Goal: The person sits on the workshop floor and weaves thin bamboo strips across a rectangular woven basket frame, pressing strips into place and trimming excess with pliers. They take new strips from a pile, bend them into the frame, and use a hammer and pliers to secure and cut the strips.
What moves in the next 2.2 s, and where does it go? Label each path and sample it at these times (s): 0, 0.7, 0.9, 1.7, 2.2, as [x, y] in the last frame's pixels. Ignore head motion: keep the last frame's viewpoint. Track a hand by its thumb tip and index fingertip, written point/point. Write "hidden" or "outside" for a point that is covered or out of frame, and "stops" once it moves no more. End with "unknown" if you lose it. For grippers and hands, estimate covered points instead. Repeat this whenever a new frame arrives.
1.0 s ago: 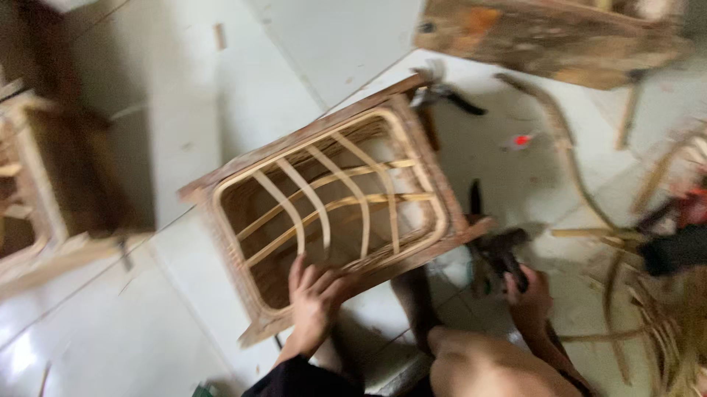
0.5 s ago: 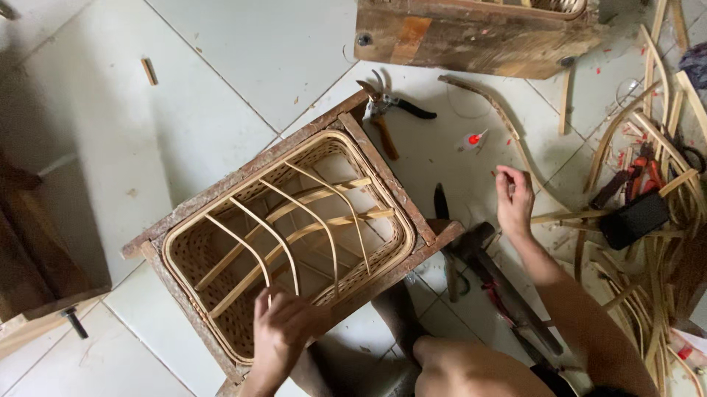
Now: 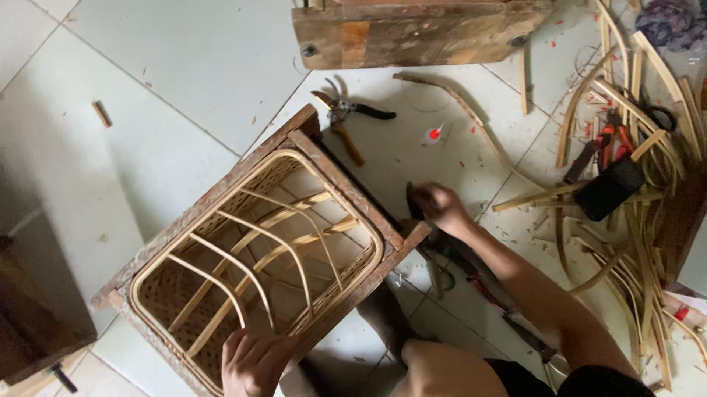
green-handled snips: [439, 276] [439, 276] [437, 274] [444, 290] [485, 316]
left hand: [289, 346]/[289, 339] [291, 352]/[294, 340] [292, 349]/[292, 339] [301, 337]/[291, 318] [301, 326]/[294, 322]
right hand: [417, 201]/[412, 193] [449, 280]/[445, 256] [452, 272]/[447, 253] [470, 280]/[459, 266] [507, 313]/[496, 303]

